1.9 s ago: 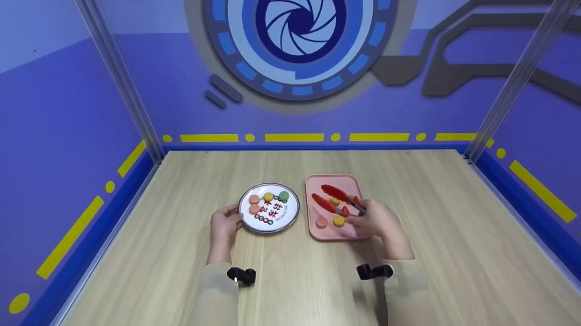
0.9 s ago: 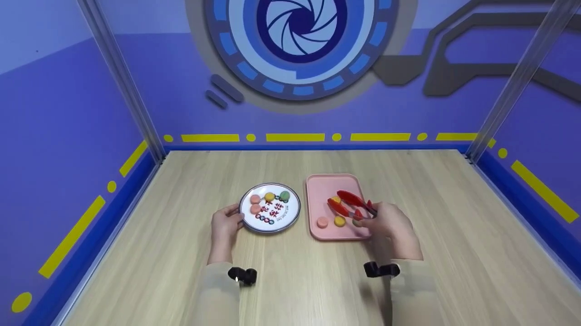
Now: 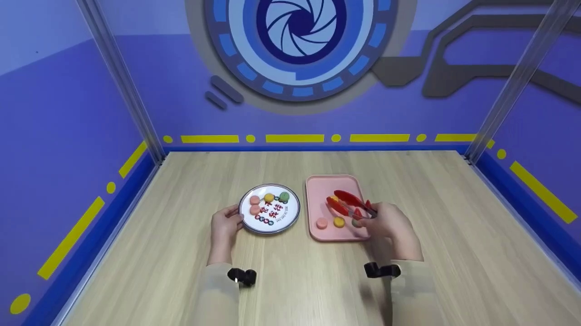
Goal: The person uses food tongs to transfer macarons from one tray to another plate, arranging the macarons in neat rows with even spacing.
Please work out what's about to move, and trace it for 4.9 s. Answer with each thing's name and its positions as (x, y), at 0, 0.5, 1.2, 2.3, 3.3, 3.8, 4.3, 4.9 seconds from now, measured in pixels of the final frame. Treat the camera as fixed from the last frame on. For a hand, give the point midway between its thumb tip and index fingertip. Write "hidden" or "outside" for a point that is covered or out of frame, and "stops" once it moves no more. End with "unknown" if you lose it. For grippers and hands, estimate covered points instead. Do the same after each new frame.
red food tongs: (352, 206) (345, 204) (318, 206) (288, 209) (289, 209) (301, 204) (330, 199) (363, 198)
yellow macaron: (335, 198) (326, 197) (298, 200) (270, 205) stops
right hand: (365, 219) (358, 219) (332, 223) (303, 222) (306, 225) (318, 223) (343, 215) (374, 213)

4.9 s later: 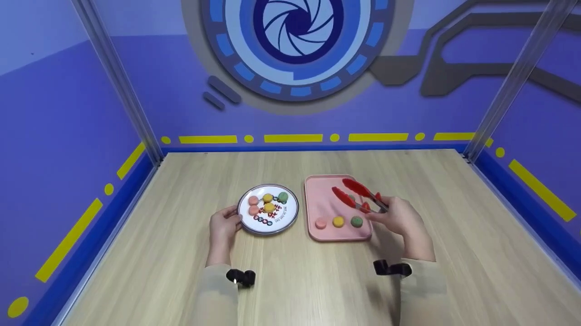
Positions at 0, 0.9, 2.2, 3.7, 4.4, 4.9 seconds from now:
red food tongs: (361, 197) (366, 206) (360, 204) (305, 208) stops
green macaron: (350, 199) (350, 199) (340, 196) (285, 203) stops
right hand: (373, 213) (380, 222) (372, 218) (321, 223) stops

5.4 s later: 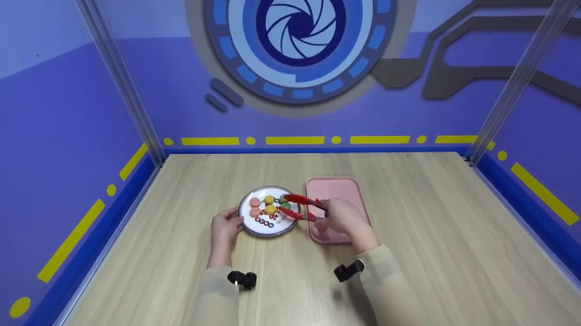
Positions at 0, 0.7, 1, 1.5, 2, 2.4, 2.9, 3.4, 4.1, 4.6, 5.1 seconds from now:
red food tongs: (305, 207) (318, 209) (330, 213) (347, 224) (348, 227) (349, 227) (349, 225) (344, 221) (320, 217) (296, 219) (282, 221)
pink macaron: (322, 225) (322, 225) (322, 225) (322, 225) (322, 225) (322, 225) (323, 222) (316, 218) (292, 216) (270, 217) (256, 220)
right hand: (322, 223) (334, 227) (346, 226) (363, 232) (366, 236) (367, 238) (366, 232) (361, 228) (335, 228) (313, 230) (298, 229)

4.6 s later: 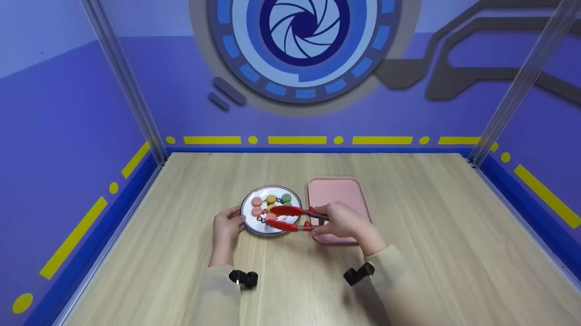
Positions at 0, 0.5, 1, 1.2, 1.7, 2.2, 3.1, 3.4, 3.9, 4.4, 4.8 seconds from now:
red food tongs: (298, 219) (284, 220) (280, 221) (279, 220) (293, 217) (323, 218) (364, 221) (370, 225) stops
pink macaron: (271, 216) (258, 220) stops
right hand: (315, 230) (300, 228) (296, 227) (296, 226) (310, 229) (338, 232) (378, 230) (385, 236) stops

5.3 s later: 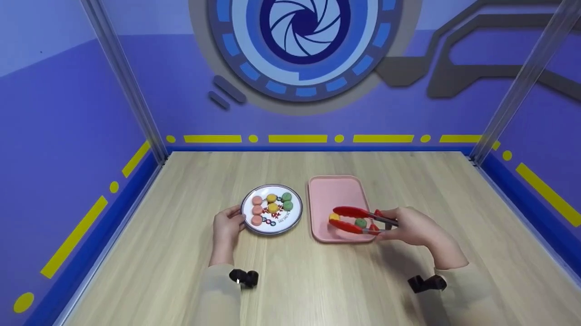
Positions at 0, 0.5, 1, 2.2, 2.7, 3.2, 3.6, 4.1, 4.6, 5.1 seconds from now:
red food tongs: (364, 221) (350, 219) (325, 217) (299, 217) (299, 217) (300, 217) (305, 217) (325, 218) (355, 219) (383, 221)
yellow macaron: (334, 216) (321, 215) (296, 216) (274, 217) stops
right hand: (378, 230) (366, 225) (341, 226) (318, 229) (318, 229) (320, 229) (321, 226) (341, 229) (371, 228) (396, 232)

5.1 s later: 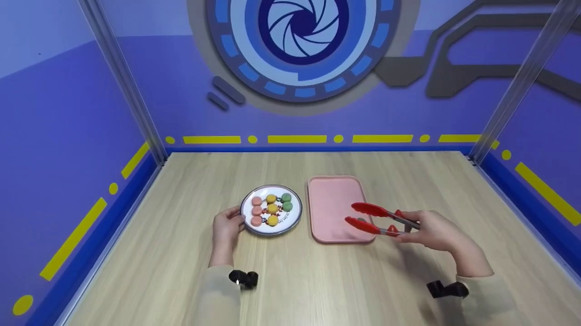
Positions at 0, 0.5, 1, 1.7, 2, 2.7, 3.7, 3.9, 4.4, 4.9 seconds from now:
red food tongs: (383, 221) (402, 222) (393, 226) (386, 225) (386, 226) (373, 218) (321, 214) stops
green macaron: (360, 221) (360, 221) (360, 221) (360, 222) (359, 222) (344, 216) (295, 213) (292, 213) (291, 214) (281, 213)
right hand: (395, 232) (416, 235) (408, 240) (401, 238) (401, 240) (387, 229) (338, 227) (335, 226) stops

